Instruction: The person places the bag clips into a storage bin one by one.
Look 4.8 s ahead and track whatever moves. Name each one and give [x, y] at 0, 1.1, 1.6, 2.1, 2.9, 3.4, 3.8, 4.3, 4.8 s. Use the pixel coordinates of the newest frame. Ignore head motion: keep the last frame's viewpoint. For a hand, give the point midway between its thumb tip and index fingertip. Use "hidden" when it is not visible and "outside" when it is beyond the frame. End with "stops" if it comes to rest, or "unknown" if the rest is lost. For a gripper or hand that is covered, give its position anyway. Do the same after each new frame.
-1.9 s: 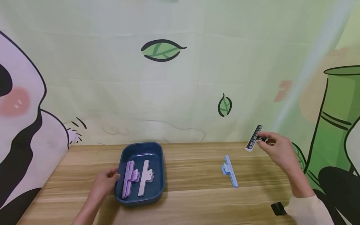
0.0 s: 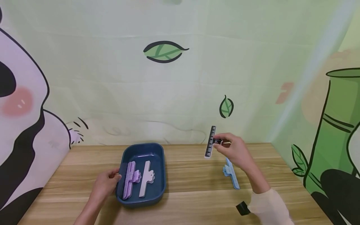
black and white piano-key bag clip: [211, 142] [183, 147] [172, 152] [160, 160] [148, 171] [139, 179] stops
right hand: [210, 140] [183, 144] [173, 149] [162, 156] [149, 164] [148, 166] [150, 164] [158, 161] [170, 159]

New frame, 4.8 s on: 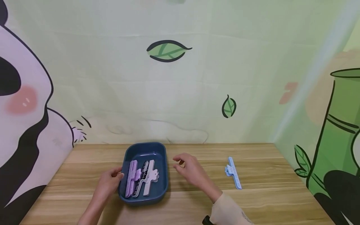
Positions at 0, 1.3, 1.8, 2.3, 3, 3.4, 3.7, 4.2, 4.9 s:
light blue bag clip: [233, 173] [233, 173] [233, 173] [233, 173] [232, 171] [233, 172] [236, 171] [242, 170] [250, 171]
right hand: [172, 158] [208, 160] [217, 160] [221, 163] [222, 163] [225, 164] [228, 165] [231, 165] [239, 168]

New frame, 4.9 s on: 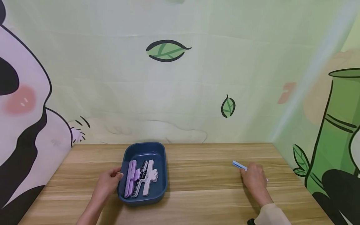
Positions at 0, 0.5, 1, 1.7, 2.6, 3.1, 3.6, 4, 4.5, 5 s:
light blue bag clip: [249, 171] [249, 170] [250, 168] [258, 160] [268, 153] [274, 151] [277, 151] [274, 149] [269, 148] [264, 150]
right hand: [238, 167] [239, 167] [242, 168] [250, 159] [262, 152] [267, 151] [270, 151] [267, 150] [262, 149] [255, 149]

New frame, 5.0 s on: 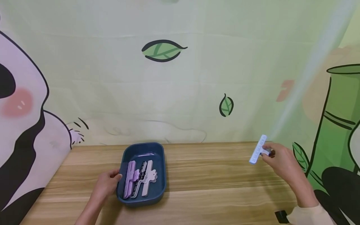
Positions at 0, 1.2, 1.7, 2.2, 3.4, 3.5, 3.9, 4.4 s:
light blue bag clip: [259, 149] [234, 151] [221, 151] [205, 153] [170, 160] [168, 161] [162, 163] [159, 166]
right hand: [254, 148] [231, 149] [219, 149] [204, 151] [171, 156] [170, 156] [164, 158] [160, 160]

